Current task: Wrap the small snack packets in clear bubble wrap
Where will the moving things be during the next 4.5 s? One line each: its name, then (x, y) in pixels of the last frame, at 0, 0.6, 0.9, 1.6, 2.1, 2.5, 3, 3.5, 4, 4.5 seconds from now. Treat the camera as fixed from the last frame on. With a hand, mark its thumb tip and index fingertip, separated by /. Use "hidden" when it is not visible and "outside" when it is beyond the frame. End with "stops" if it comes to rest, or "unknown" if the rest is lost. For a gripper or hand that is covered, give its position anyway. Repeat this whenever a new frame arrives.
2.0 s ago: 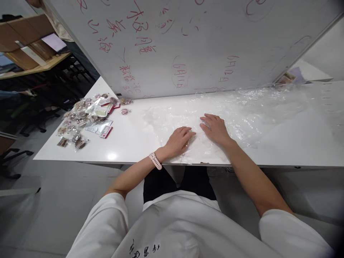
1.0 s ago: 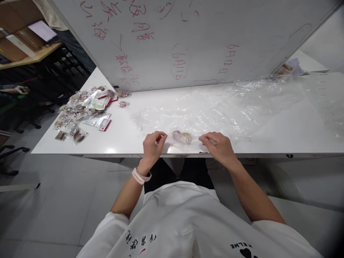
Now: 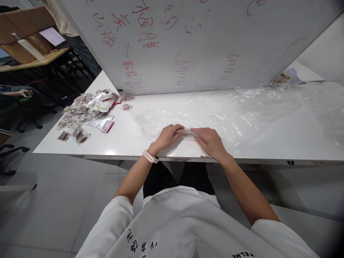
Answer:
clear bubble wrap sheet: (180, 125) (180, 126) (180, 125) (176, 121) (187, 119) (192, 119) (188, 117) (182, 117) (181, 118) (184, 123)
pink and yellow snack packets: (186, 132) (184, 133) (184, 128) (175, 124) (179, 121) (186, 123) (185, 123) (183, 124) (182, 125) (186, 128)
left hand: (181, 132)/(184, 129) (185, 139)/(187, 133) (183, 126)/(181, 129) (177, 136)/(178, 135) (179, 123)/(180, 115) (180, 126)/(182, 120) (179, 127)/(182, 126) (180, 128)/(184, 118) (179, 129)/(184, 122) (178, 131)/(185, 128)
right hand: (195, 135)/(191, 130) (190, 140)/(183, 133) (211, 128)/(208, 126) (182, 128)/(176, 123) (182, 128)/(178, 124) (193, 121)/(193, 123) (188, 124)/(187, 115) (181, 129)/(179, 124) (185, 123)/(182, 120) (177, 110)/(179, 111)

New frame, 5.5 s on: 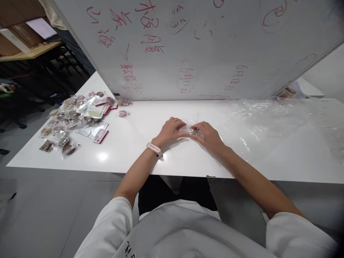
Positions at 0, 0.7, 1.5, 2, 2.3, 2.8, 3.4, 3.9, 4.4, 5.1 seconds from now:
clear bubble wrap sheet: (190, 130) (190, 117) (319, 76) (302, 84) stops
pink and yellow snack packets: (191, 131) (192, 117) (321, 77) hidden hidden hidden hidden hidden hidden hidden
clear bubble wrap sheet: (234, 140) (234, 140) (234, 140) (234, 140) (210, 142) (184, 148) (188, 145) stops
left hand: (188, 132)/(186, 128) (184, 111)/(183, 111) (185, 112)/(185, 114) (184, 113)/(184, 115) (184, 112)/(187, 113) (183, 152)/(183, 136) (123, 134)/(113, 129) (117, 117)/(114, 113) (109, 115)/(103, 109) (117, 121)/(113, 120)
right hand: (192, 134)/(191, 129) (193, 119)/(196, 119) (320, 74)/(327, 80) (259, 125)/(261, 115) (208, 148)/(213, 136) (187, 129)/(185, 123) stops

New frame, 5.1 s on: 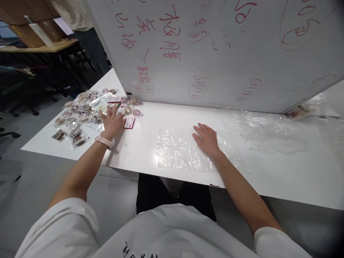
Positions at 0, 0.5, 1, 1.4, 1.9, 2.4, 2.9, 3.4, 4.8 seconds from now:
red and white snack packet: (129, 123) (132, 124) (166, 124) (191, 141) (194, 143) (199, 150) (197, 148) (199, 157) (195, 156)
left hand: (126, 118)/(122, 117) (129, 121)/(122, 115) (166, 130)/(163, 120) (189, 146)/(191, 137) (191, 147)/(193, 139) (195, 162)/(198, 158) (195, 174)/(194, 170) (187, 168)/(190, 170) (192, 150)/(190, 153)

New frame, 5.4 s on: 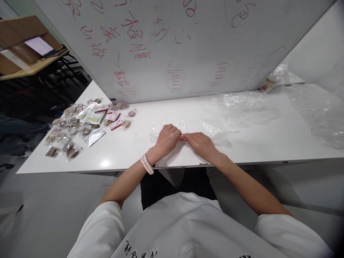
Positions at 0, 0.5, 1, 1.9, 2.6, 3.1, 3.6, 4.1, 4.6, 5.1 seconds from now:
clear bubble wrap sheet: (189, 135) (191, 132) (196, 130) (187, 128) (186, 129) (197, 127) (199, 130) (182, 127) (184, 132) (187, 129)
red and white snack packet: (183, 138) (183, 133) (183, 131) (180, 130) (179, 131) hidden hidden hidden hidden (188, 130)
left hand: (179, 135)/(179, 137) (180, 134)/(176, 135) (181, 130)/(175, 130) (156, 127)/(149, 129) (164, 127)/(162, 126) (181, 126)/(183, 122) (189, 137)/(188, 126) (184, 135)/(187, 134) (180, 137)/(187, 127) (183, 130)/(183, 129)
right hand: (189, 140)/(183, 136) (203, 134)/(212, 137) (219, 123)/(223, 123) (185, 132)/(177, 128) (184, 133)/(177, 130) (186, 135)/(181, 134) (202, 138)/(204, 139) (187, 137)/(184, 123) (186, 138)/(181, 128) (191, 135)/(184, 124)

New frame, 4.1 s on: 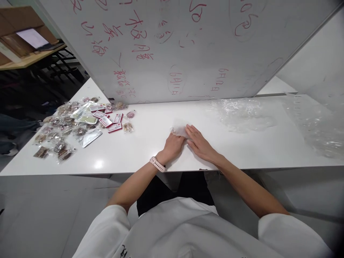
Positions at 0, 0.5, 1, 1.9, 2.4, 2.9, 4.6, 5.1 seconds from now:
clear bubble wrap sheet: (182, 130) (184, 136) (188, 133) (226, 132) (311, 85) (268, 91) (266, 95) (266, 95)
red and white snack packet: hidden hidden (188, 133) (218, 137) (301, 89) (262, 96) stops
large clear bubble wrap sheet: (246, 115) (246, 115) (246, 115) (246, 115) (246, 115) (246, 115) (206, 145) (189, 161)
left hand: (184, 139)/(187, 138) (180, 141)/(187, 132) (183, 134)/(183, 133) (226, 140)/(218, 141) (219, 141)/(221, 144) (218, 141)/(222, 144) (142, 154)/(141, 156) (155, 148)/(159, 143)
right hand: (187, 141)/(184, 127) (186, 143)/(181, 132) (191, 139)/(185, 128) (225, 139)/(225, 141) (312, 89)/(314, 87) (265, 90)/(276, 87) (331, 170)/(309, 150) (226, 159)/(213, 149)

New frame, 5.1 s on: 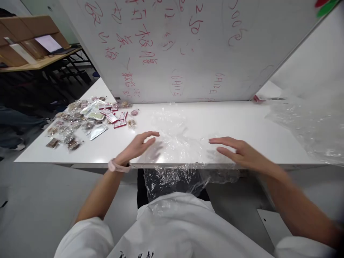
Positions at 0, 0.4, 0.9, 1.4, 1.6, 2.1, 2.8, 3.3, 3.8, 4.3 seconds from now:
large clear bubble wrap sheet: (185, 152) (191, 146) (190, 140) (191, 136) (191, 136) (191, 136) (191, 136) (191, 136) (191, 136) (194, 133)
pink and yellow snack packets: (133, 118) (133, 118) (133, 118) (133, 118) (133, 118) (133, 118) (136, 122) (189, 140) (186, 139) (186, 139)
left hand: (156, 140)/(160, 136) (164, 145)/(159, 131) (167, 123)/(166, 115) (137, 115)/(140, 112) (114, 118)/(108, 115) (136, 114)/(133, 108) (137, 123)/(136, 120) (196, 140)/(198, 137) (157, 173)/(155, 153) (153, 143)/(154, 142)
right hand: (218, 150)/(208, 143) (222, 132)/(225, 125) (193, 128)/(188, 123) (193, 117)/(191, 113) (193, 117)/(192, 113) (193, 117)/(191, 114) (193, 116)/(192, 113) (193, 116)/(192, 111) (231, 136)/(228, 128) (234, 160)/(229, 155)

